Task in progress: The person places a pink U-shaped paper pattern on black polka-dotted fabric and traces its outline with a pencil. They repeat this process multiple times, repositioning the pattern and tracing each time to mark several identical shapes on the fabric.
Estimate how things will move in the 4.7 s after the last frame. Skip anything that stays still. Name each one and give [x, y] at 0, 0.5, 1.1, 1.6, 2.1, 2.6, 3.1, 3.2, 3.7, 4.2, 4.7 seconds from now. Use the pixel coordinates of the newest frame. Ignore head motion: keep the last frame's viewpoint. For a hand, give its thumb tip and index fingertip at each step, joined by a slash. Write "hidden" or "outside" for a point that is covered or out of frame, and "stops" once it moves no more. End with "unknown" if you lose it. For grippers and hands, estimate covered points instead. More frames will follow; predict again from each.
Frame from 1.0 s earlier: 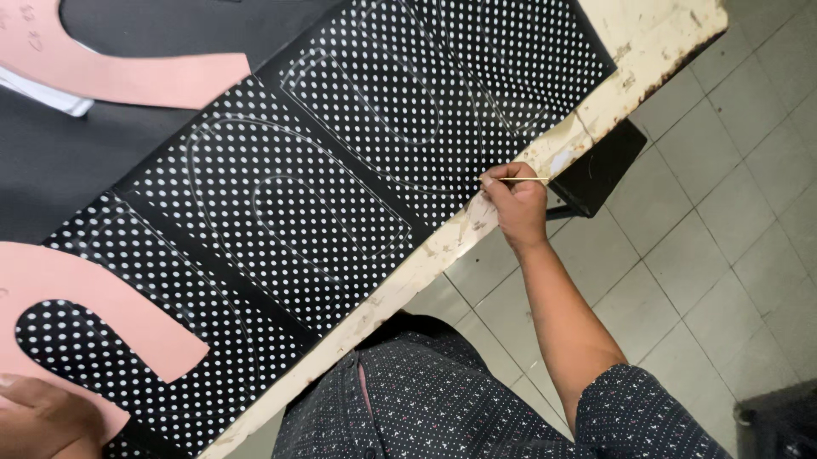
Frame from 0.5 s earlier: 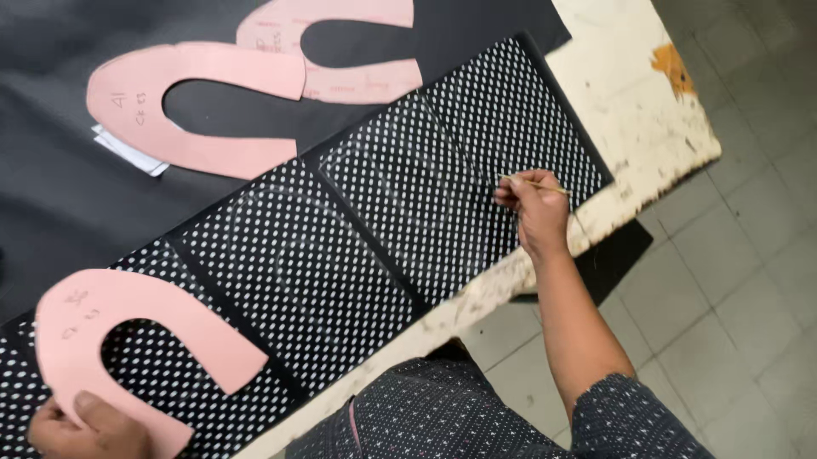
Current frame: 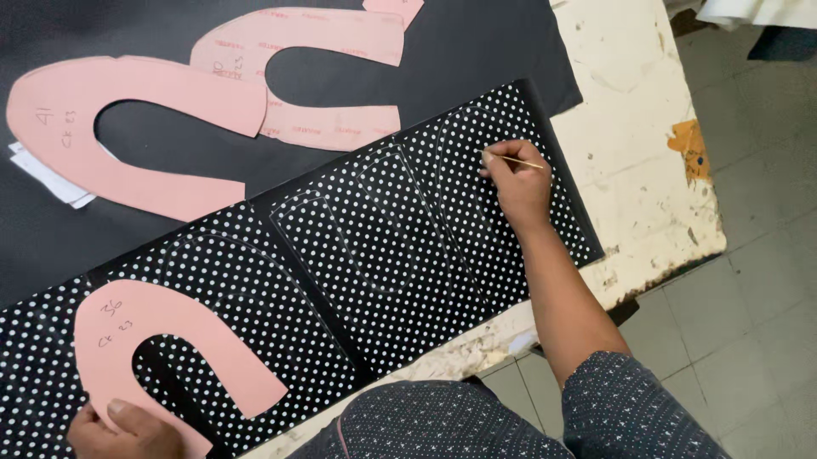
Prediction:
pink U-shaped paper pattern marked 36: [143, 312] [139, 321] [135, 320] [139, 307] [162, 289] [199, 267] outside outside [11, 104] stops
thin yellow pencil: [516, 161] [506, 128] [504, 130] [562, 149] [432, 222] [287, 303] [114, 170] [96, 195] [164, 321] [170, 320] [156, 336]
flat black polka-dot fabric strip: [166, 357] [166, 357] [166, 357] [195, 361] [257, 313] [211, 328] stops
left hand: [118, 409]/[102, 408] [123, 413]/[105, 419] [123, 411]/[105, 420] [123, 395]/[103, 398] [99, 428]/[50, 436] outside outside outside outside outside outside
right hand: [488, 153]/[492, 151] [475, 125]/[480, 125] [476, 128]/[480, 127] [542, 156]/[559, 142] [488, 171]/[509, 156] [272, 337]/[292, 277] [91, 196]/[119, 187] [63, 224]/[95, 202] [159, 351]/[149, 294] [163, 347]/[154, 291] [137, 366]/[154, 322]

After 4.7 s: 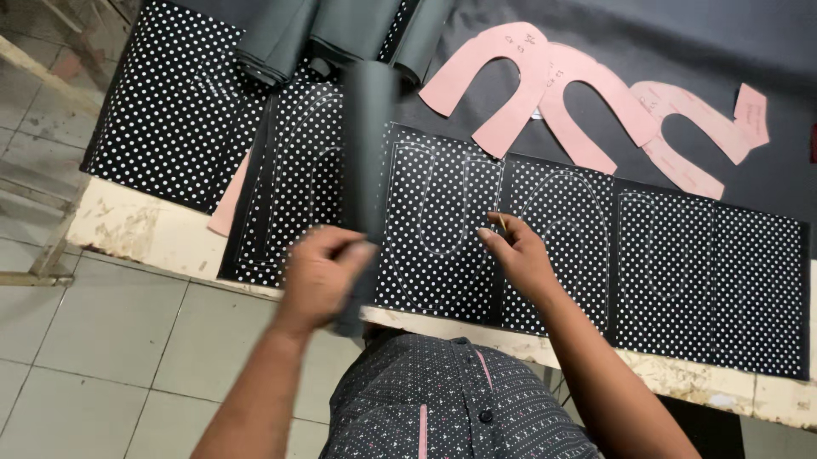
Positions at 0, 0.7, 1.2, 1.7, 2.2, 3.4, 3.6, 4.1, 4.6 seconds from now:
thin yellow pencil: [502, 223] [582, 250] [614, 282] [697, 304] [785, 327] [799, 345] [804, 343] [805, 336] [764, 318]
flat black polka-dot fabric strip: [517, 242] [517, 242] [517, 242] [517, 242] [517, 242] [517, 242] [517, 242] [259, 194] [245, 196]
rolled polka-dot fabric with dark green backing: [361, 191] [482, 210] [492, 215] [507, 239] [537, 245] [531, 254] [538, 249] [536, 252] [510, 242]
left hand: [366, 256]/[367, 247] [339, 245]/[288, 233] [319, 253]/[315, 254] [308, 272]/[303, 271] [308, 267]/[301, 270] [301, 280]/[294, 279] [307, 278]/[300, 278] [301, 279]/[293, 280] [284, 260]/[247, 249]
right hand: [485, 232]/[492, 215] [562, 265]/[589, 248] [582, 300]/[627, 278] [665, 321]/[670, 313] [742, 322]/[781, 322] [779, 330]/[795, 336] [787, 325]/[813, 336] [771, 323]/[795, 334] [717, 306]/[762, 307]

